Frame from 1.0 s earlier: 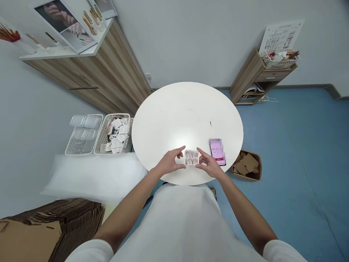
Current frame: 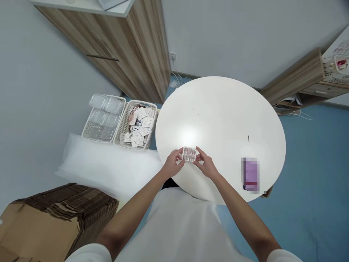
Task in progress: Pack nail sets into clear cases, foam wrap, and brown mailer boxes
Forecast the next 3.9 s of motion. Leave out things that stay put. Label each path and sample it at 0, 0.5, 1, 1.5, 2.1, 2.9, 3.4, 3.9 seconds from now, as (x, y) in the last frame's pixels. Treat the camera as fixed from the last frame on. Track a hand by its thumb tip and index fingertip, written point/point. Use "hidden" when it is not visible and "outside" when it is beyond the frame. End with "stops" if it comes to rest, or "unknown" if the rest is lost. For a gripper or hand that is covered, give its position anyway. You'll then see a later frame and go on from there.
card of pink press-on nails: (189, 154) (169, 138) stops
clear hinged plastic case: hidden hidden hidden hidden hidden hidden (110, 107) (113, 120)
left hand: (183, 161)/(184, 148) (165, 144)/(165, 135) (164, 144)/(165, 134) (165, 145)/(165, 134) (163, 159)/(157, 145) (117, 146)/(113, 139) (97, 110)/(106, 108) (97, 126)/(104, 121)
right hand: (195, 162)/(196, 147) (173, 144)/(174, 133) (172, 143)/(173, 132) (172, 144)/(174, 132) (180, 154)/(185, 139) (129, 131)/(128, 128) (113, 107)/(119, 98) (122, 120)/(125, 115)

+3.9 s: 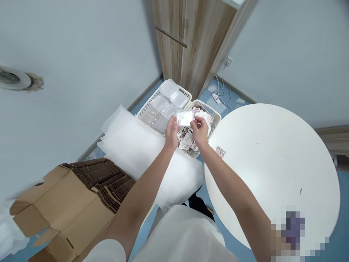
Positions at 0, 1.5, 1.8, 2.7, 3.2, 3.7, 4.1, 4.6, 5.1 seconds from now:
clear hinged plastic case: (185, 118) (284, 243) (285, 243) (299, 253) (309, 257) (312, 259) (306, 250) (287, 236) (265, 213)
left hand: (174, 121)/(174, 115) (282, 239)/(274, 217) (286, 242)/(279, 222) outside/(297, 236) outside/(301, 236) outside/(304, 240) (295, 250)/(288, 226) (281, 245)/(273, 225) (262, 220)/(257, 208)
right hand: (193, 122)/(195, 117) outside/(294, 243) (282, 261)/(290, 246) outside/(304, 256) outside outside outside/(315, 253) (304, 238)/(294, 224) (269, 226)/(267, 213)

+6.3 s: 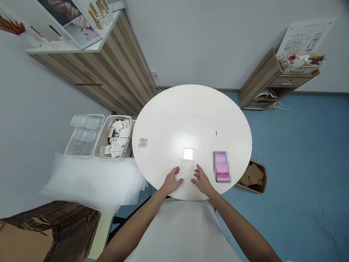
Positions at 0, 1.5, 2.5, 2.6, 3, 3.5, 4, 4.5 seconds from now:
card of pink press-on nails: (143, 143) (143, 143) (159, 162) (165, 166) (185, 173) (188, 167) stops
left hand: (182, 180)/(179, 168) (140, 149)/(142, 139) (154, 167)/(157, 153) (159, 170)/(163, 156) (179, 179)/(183, 166) (182, 173)/(185, 162) (182, 174)/(182, 159) (183, 173)/(185, 168)
right hand: (192, 180)/(197, 165) (148, 148)/(150, 138) (165, 168)/(166, 154) (171, 172)/(172, 158) (189, 180)/(190, 167) (192, 175)/(193, 162) (193, 176)/(195, 162) (197, 173)/(195, 163)

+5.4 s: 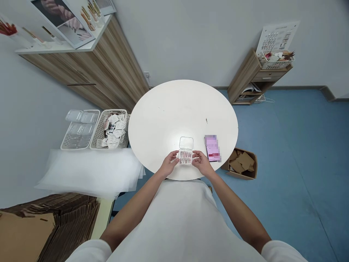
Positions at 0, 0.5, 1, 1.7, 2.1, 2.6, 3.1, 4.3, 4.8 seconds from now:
card of pink press-on nails: (185, 157) (179, 160) (175, 163) (175, 161) (173, 161) (174, 160) (175, 158) (140, 142) (139, 137)
clear hinged plastic case: (186, 152) (179, 155) (176, 156) (175, 160) (173, 160) (174, 160) (175, 157) (140, 141) (138, 136)
left hand: (179, 159)/(179, 152) (171, 161)/(172, 154) (166, 163)/(170, 156) (163, 161)/(169, 156) (166, 166)/(167, 156) (167, 165)/(169, 161) (170, 163)/(171, 162) (136, 145)/(135, 140) (136, 140)/(134, 135)
right hand: (193, 163)/(193, 153) (190, 153)/(186, 151) (183, 153)/(183, 147) (185, 157)/(182, 152) (180, 162)/(183, 154) (178, 165)/(182, 160) (180, 160)/(182, 155) (141, 147)/(141, 140) (140, 141)/(140, 135)

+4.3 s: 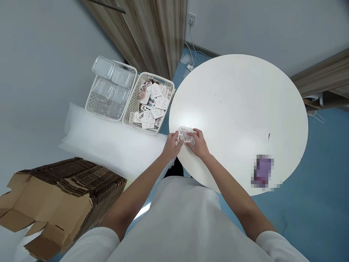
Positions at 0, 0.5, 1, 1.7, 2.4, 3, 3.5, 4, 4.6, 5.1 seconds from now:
card of pink press-on nails: (185, 135) (182, 126) stops
clear hinged plastic case: (185, 135) (182, 125) stops
white foam wrap sheet: (113, 147) (113, 147) (113, 147) (113, 147) (113, 147) (113, 147) (116, 143) (121, 144) (120, 145) (110, 146)
left hand: (183, 140)/(179, 131) (181, 131)/(177, 122) (181, 134)/(176, 121) (182, 161)/(175, 149) (154, 185)/(151, 176) (144, 167)/(136, 156) (133, 161)/(129, 155) (132, 158)/(135, 157) (131, 157)/(134, 160) (132, 160)/(115, 157)
right hand: (187, 143)/(187, 134) (184, 132)/(185, 124) (183, 135)/(185, 123) (209, 171)/(207, 160) (170, 175)/(164, 169) (146, 160)/(140, 152) (138, 163)/(129, 158) (143, 158)/(139, 154) (138, 150)/(139, 148) (127, 150)/(120, 146)

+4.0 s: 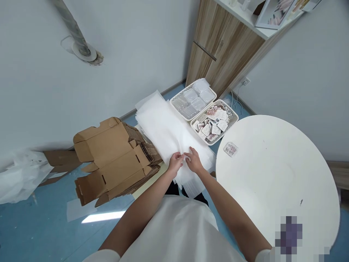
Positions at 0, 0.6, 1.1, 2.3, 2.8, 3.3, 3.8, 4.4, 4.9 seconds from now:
white foam wrap sheet: (173, 138) (172, 138) (171, 135) (291, 209) (258, 191) (264, 190) (260, 183) stops
left hand: (183, 154)/(181, 154) (180, 153)/(179, 156) (184, 155)/(171, 146) (314, 217)/(302, 189) (259, 190)/(250, 172) (246, 189)/(248, 178) (249, 209)/(254, 198) (248, 207)/(250, 194) (227, 156)/(225, 147)
right hand: (188, 159)/(185, 154) (191, 150)/(190, 149) (199, 146)/(194, 140) outside (291, 212)/(284, 203) (260, 211)/(266, 203) (260, 215)/(264, 204) (259, 214)/(264, 203) (248, 184)/(252, 173)

